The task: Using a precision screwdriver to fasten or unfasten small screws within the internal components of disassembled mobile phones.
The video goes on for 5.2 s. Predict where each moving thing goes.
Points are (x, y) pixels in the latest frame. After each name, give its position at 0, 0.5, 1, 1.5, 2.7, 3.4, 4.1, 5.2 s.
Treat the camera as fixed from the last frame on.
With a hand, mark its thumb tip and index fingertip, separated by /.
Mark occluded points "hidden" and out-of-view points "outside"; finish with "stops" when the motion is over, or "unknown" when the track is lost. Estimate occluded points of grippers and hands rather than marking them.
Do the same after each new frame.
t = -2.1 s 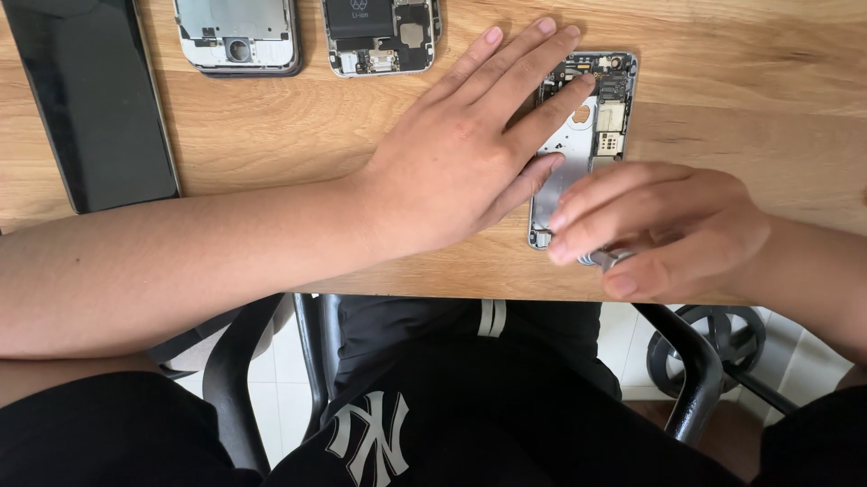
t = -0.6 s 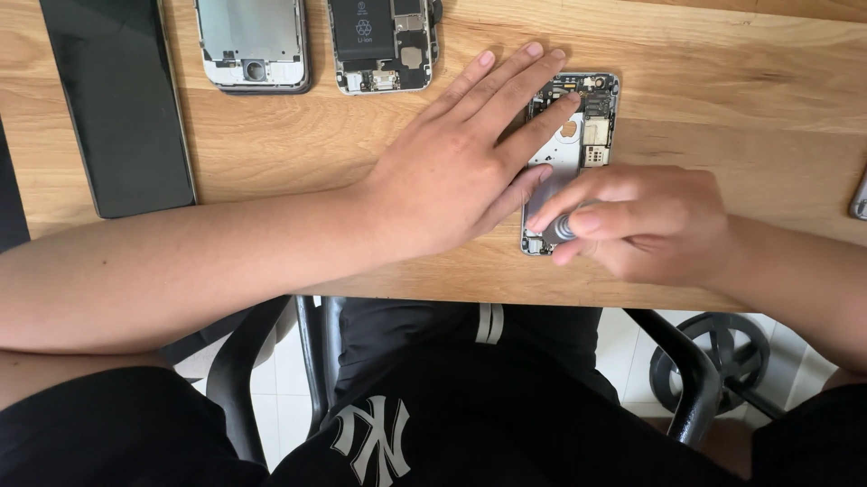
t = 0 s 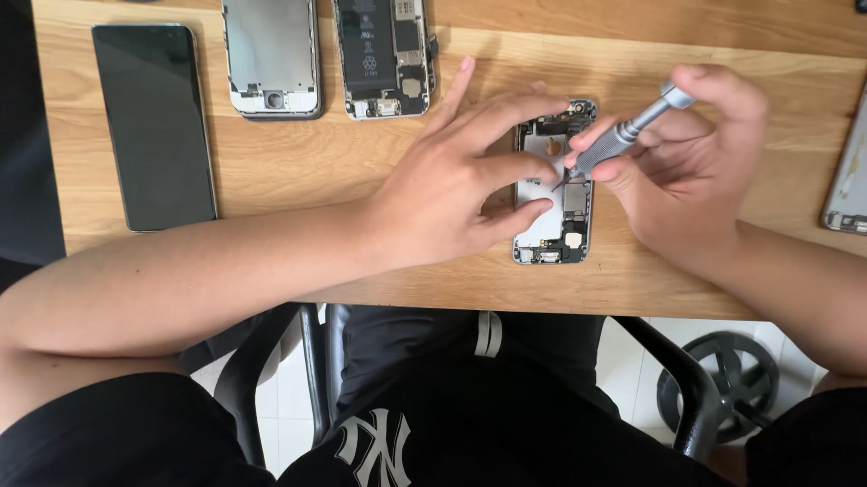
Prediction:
gray precision screwdriver: (623, 134) (629, 164) (574, 251) (573, 268) (573, 255) (567, 251) (567, 235) (624, 200)
left hand: (549, 212)/(553, 189) (544, 197)/(542, 198) (540, 244)/(576, 169) (539, 239)/(573, 175) (537, 235)/(572, 169) (543, 242)/(575, 168) (536, 234)/(550, 205) (562, 195)/(561, 195)
right hand: (587, 167)/(678, 86) (596, 180)/(684, 122) (564, 254)/(578, 261) (559, 314)/(575, 282) (603, 244)/(599, 271) (583, 260)/(583, 263) (579, 234)/(580, 221) (606, 228)/(669, 171)

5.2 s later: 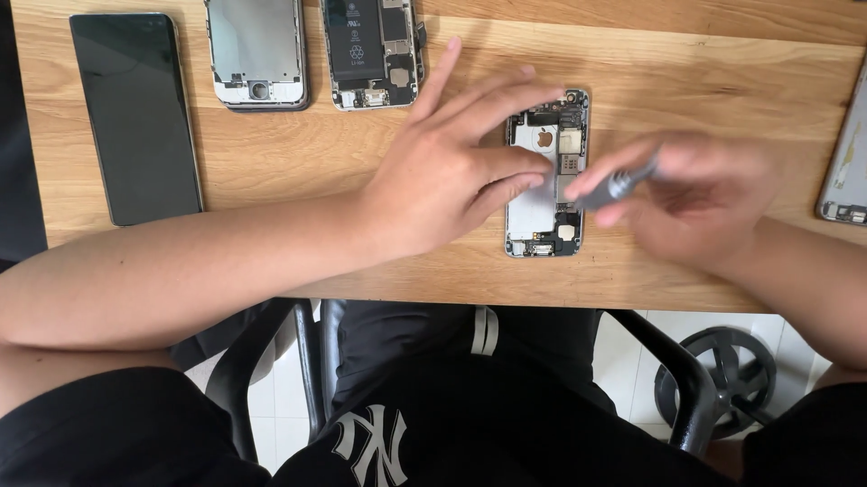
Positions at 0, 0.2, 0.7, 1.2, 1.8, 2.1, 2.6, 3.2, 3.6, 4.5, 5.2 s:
gray precision screwdriver: (616, 185) (583, 234) (575, 243) (578, 247) (584, 258) (580, 257) (588, 254) (581, 251) (579, 244) (613, 149) (560, 246)
left hand: (554, 183)/(553, 183) (548, 209)/(570, 153) (532, 230)/(563, 155) (532, 229)/(561, 154) (531, 228)/(563, 154) (528, 226)/(561, 154) (532, 230)/(563, 156) (531, 230)/(565, 155) (531, 229)/(563, 154) (549, 221)/(549, 195) (539, 194)/(559, 152)
right hand: (599, 215)/(661, 153) (571, 267)/(591, 237) (556, 256)/(573, 259) (557, 267)/(570, 270) (611, 289)/(596, 244) (585, 295)/(587, 283) (606, 263)/(594, 277) (582, 290)/(595, 273) (599, 238)/(601, 258) (578, 179)/(676, 112) (564, 239)/(568, 250)

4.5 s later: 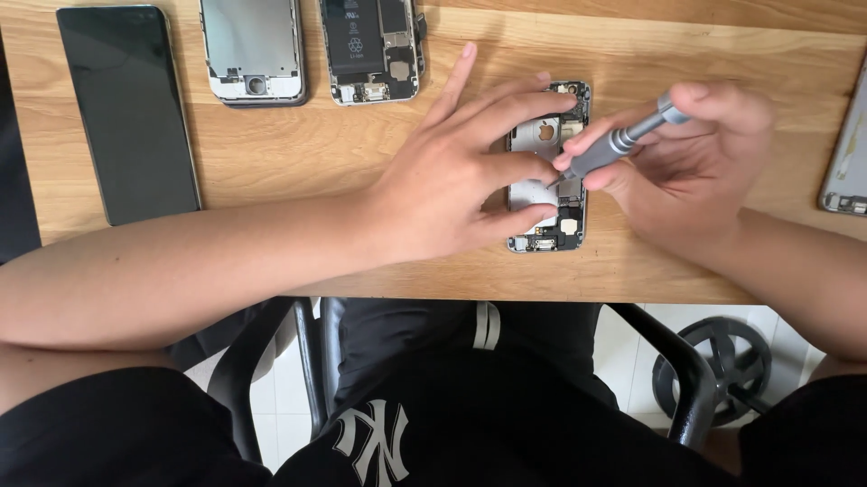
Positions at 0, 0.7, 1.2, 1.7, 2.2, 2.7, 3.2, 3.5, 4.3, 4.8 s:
gray precision screwdriver: (618, 142) (563, 241) (561, 253) (571, 254) (568, 253) (582, 240) (573, 252) (588, 274) (584, 268) (581, 257)
left hand: (552, 215)/(552, 189) (542, 188)/(563, 145) (539, 189)/(562, 145) (540, 196)/(569, 160) (537, 216)/(563, 182) (534, 209)/(562, 173) (533, 206)/(562, 171) stops
right hand: (582, 173)/(683, 103) (566, 233)/(573, 244) (542, 273)/(559, 266) (566, 293)/(591, 276) (592, 266)/(594, 272) (583, 248)/(588, 245) (574, 273)/(546, 245) (597, 316)/(592, 299) (590, 312)/(587, 289) (600, 302)/(574, 240)

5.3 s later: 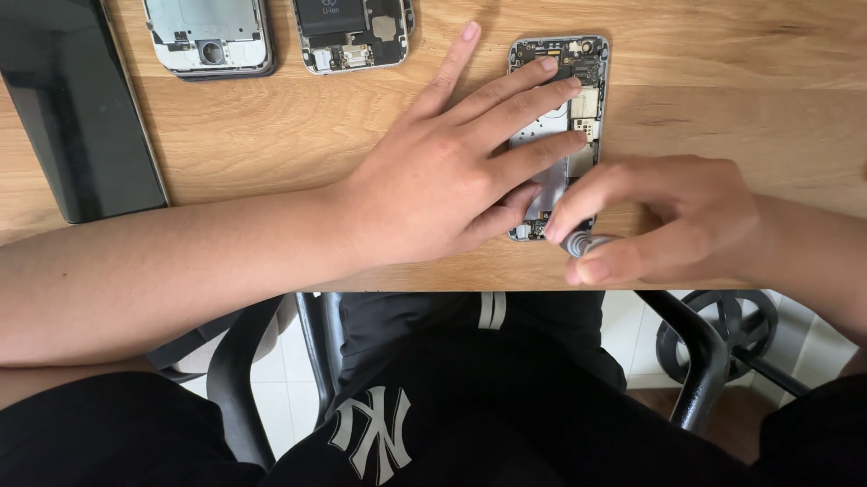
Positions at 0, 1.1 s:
gray precision screwdriver: (583, 245) (625, 242)
right hand: (567, 278)/(570, 267) (573, 251)/(684, 252)

